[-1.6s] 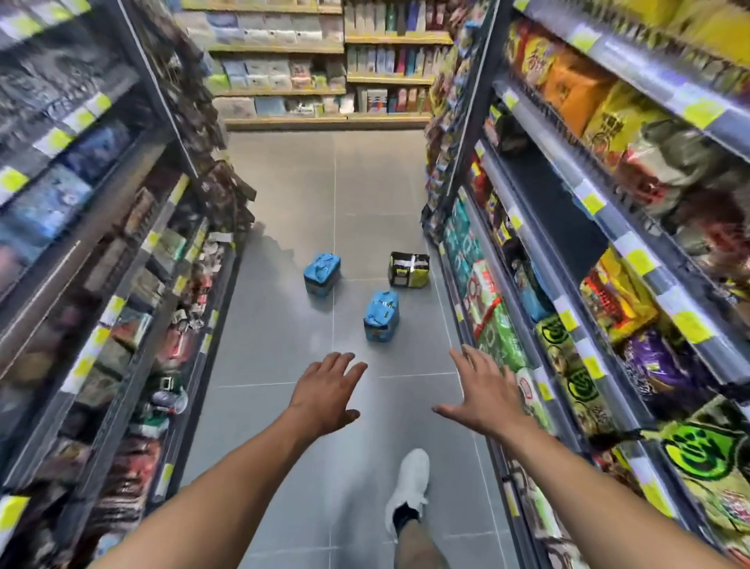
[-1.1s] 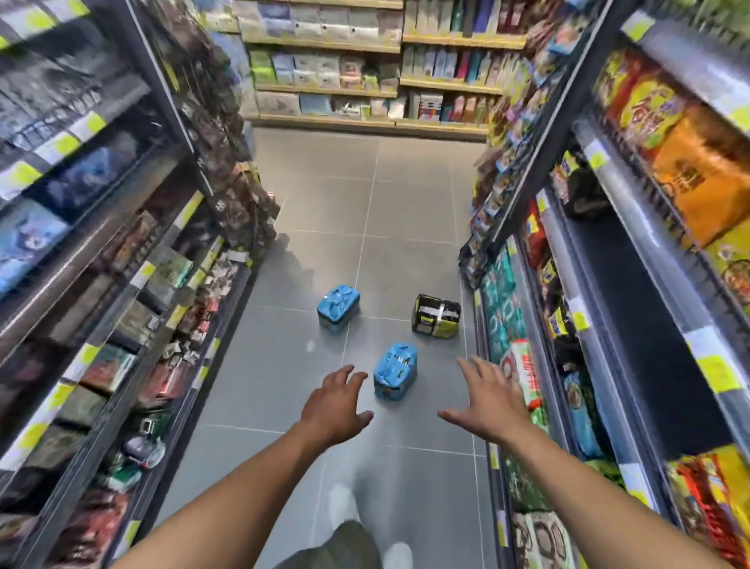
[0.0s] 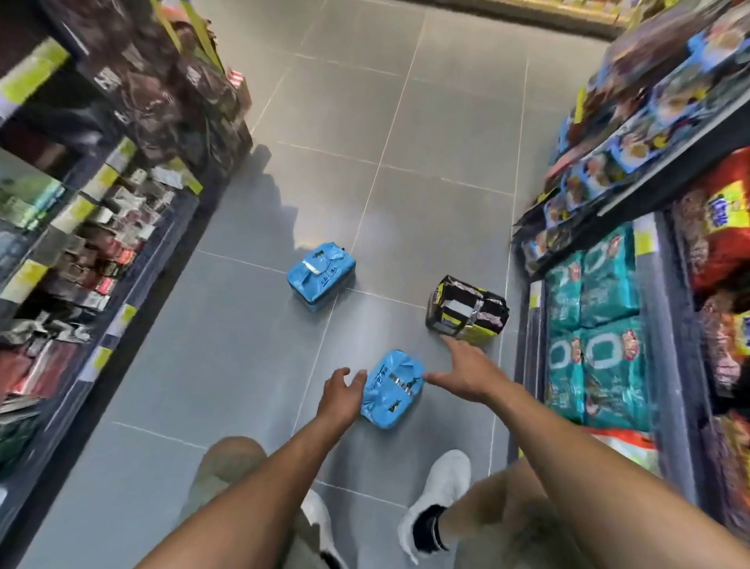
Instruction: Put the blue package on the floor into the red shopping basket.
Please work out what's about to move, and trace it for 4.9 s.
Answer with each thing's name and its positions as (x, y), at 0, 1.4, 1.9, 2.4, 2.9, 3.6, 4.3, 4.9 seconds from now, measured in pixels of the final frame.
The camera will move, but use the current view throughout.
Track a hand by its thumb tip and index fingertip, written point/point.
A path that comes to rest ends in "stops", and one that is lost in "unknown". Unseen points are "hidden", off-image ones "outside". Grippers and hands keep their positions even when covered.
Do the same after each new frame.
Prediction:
blue noodle package: (391, 388) (389, 392) (441, 366) (613, 305) (682, 396) outside hidden hidden
left hand: (361, 368)/(347, 369) (364, 363)/(381, 378) (394, 304)/(404, 329) (617, 216)/(610, 253) (707, 289)/(617, 327) outside unknown
right hand: (420, 372)/(443, 332) (432, 377)/(402, 387) (513, 349)/(492, 364) (733, 295)/(677, 301) outside unknown

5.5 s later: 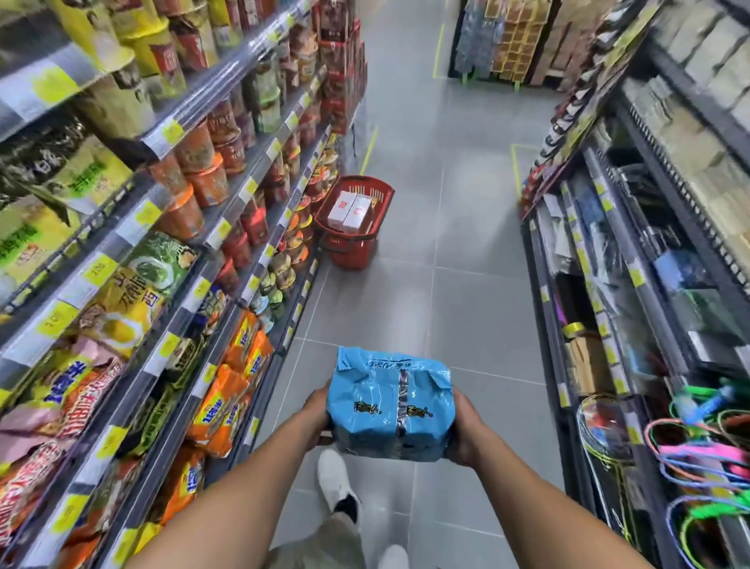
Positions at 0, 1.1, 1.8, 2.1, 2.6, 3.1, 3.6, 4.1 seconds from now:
blue noodle package: (390, 404) (393, 184) (373, 145) (372, 139) (371, 156) (371, 170) (371, 151) (370, 102)
left hand: (345, 380)/(354, 395) (367, 176)/(369, 186) (347, 137)/(351, 149) (352, 136)/(355, 139) (356, 152)/(359, 154) (360, 164)/(357, 170) (364, 152)/(356, 149) (369, 105)/(360, 95)
right hand: (421, 375)/(408, 391) (412, 168)/(408, 189) (389, 132)/(386, 142) (387, 133)/(383, 138) (383, 156)/(379, 159) (376, 170)/(375, 175) (372, 151)/(381, 155) (368, 100)/(378, 99)

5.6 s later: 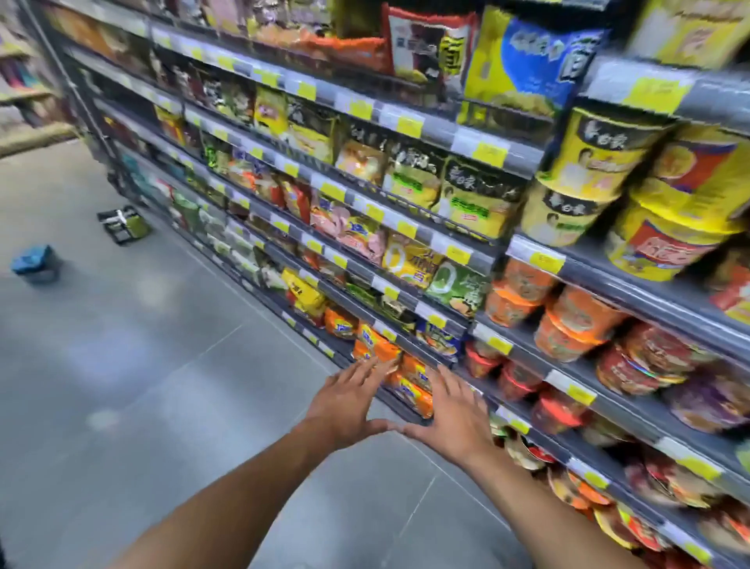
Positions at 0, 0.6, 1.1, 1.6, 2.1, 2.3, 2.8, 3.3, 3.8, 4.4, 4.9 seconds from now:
blue noodle package: (35, 264) (35, 264) (35, 264) (35, 264) (35, 264) (35, 264) (35, 264) (35, 264) (35, 264) (29, 263) outside
left hand: (392, 420)/(382, 356) (171, 358)/(146, 326) (81, 294)/(43, 276) (4, 249)/outside outside outside outside outside outside (1, 270)/(20, 272) outside
right hand: (385, 420)/(421, 357) (168, 355)/(195, 299) (106, 270)/(117, 234) (25, 229)/(35, 201) outside/(5, 163) outside outside outside outside (13, 246)/(28, 252) outside

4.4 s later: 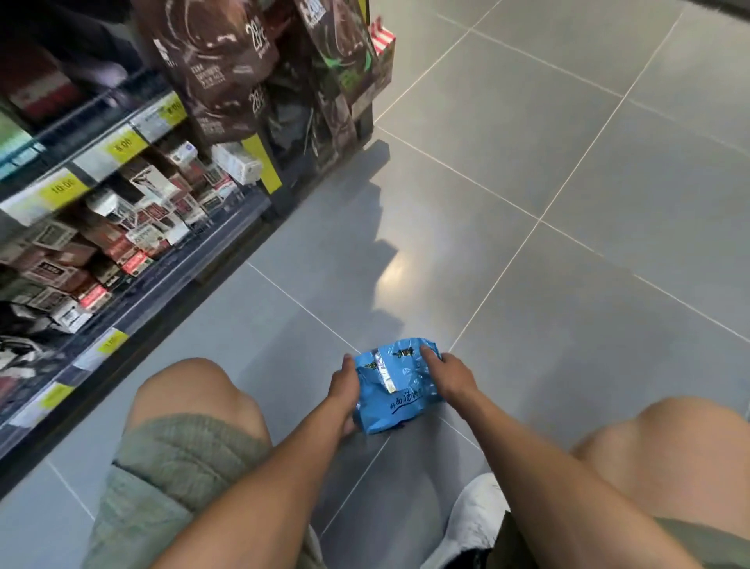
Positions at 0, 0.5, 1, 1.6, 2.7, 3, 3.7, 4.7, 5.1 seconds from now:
blue noodle package: (396, 384) (376, 372) hidden hidden hidden hidden hidden hidden hidden
left hand: (349, 354)/(368, 372) (269, 298)/(310, 339) unknown
right hand: (425, 344)/(431, 364) (427, 280)/(438, 325) unknown

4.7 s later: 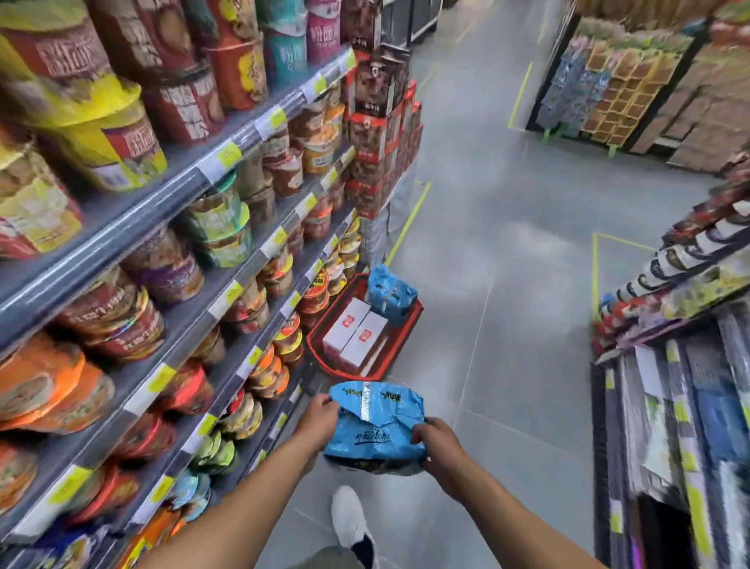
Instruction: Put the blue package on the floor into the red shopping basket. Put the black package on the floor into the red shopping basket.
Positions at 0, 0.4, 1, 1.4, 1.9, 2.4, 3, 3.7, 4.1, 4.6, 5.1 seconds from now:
blue noodle package: (375, 426) (371, 369) (370, 344) (372, 339) (373, 324) (377, 316) (377, 316) hidden hidden hidden hidden
left hand: (336, 404)/(342, 402) (347, 323)/(345, 329) (361, 289)/(342, 292) (375, 275)/(360, 281) (363, 277)/(356, 268) (352, 228)/(338, 199) (334, 273)/(287, 221) outside unknown
right hand: (410, 440)/(406, 423) (394, 337)/(393, 331) (392, 294)/(391, 296) (389, 288)/(391, 297) (378, 276)/(389, 283) (354, 224)/(369, 198) (355, 258)/(342, 199) outside unknown

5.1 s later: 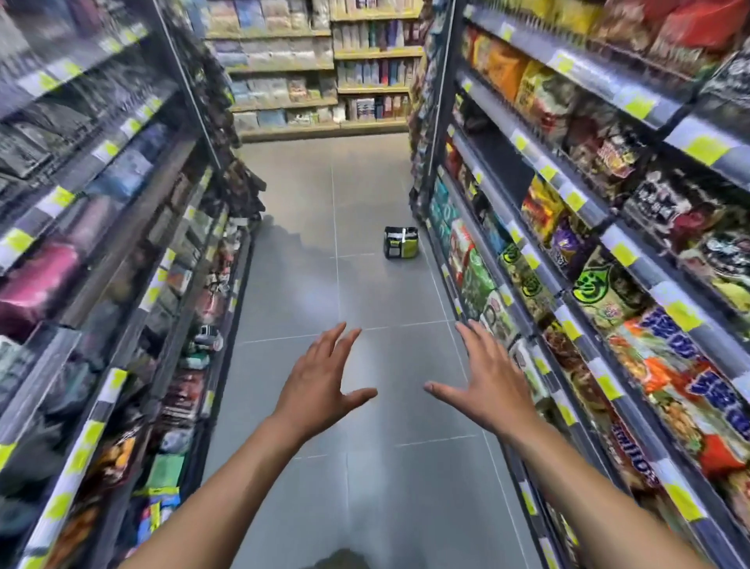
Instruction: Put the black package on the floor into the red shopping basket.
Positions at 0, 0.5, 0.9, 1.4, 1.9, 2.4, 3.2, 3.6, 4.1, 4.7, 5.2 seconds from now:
black noodle package: (401, 243) (401, 243) (401, 243) (401, 243) (401, 243) (401, 243) (401, 243) (398, 234) (397, 188) (400, 167) (396, 187)
left hand: (375, 382)/(355, 323) (355, 247)/(343, 212) (365, 198)/(358, 172) (371, 155)/(365, 139) (370, 136)/(366, 132) (375, 154)/(373, 165) (381, 218)/(381, 231) (385, 219)/(393, 224) (384, 172)/(384, 178) (397, 140)/(398, 146) (410, 170)/(411, 185)
right hand: (423, 373)/(457, 312) (388, 241)/(411, 209) (393, 194)/(414, 173) (401, 148)/(417, 137) (398, 133)/(412, 134) (412, 145)/(416, 157) (417, 214)/(415, 227) (415, 220)/(407, 231) (420, 170)/(412, 186) (414, 159)/(412, 165) (399, 162)/(392, 150)

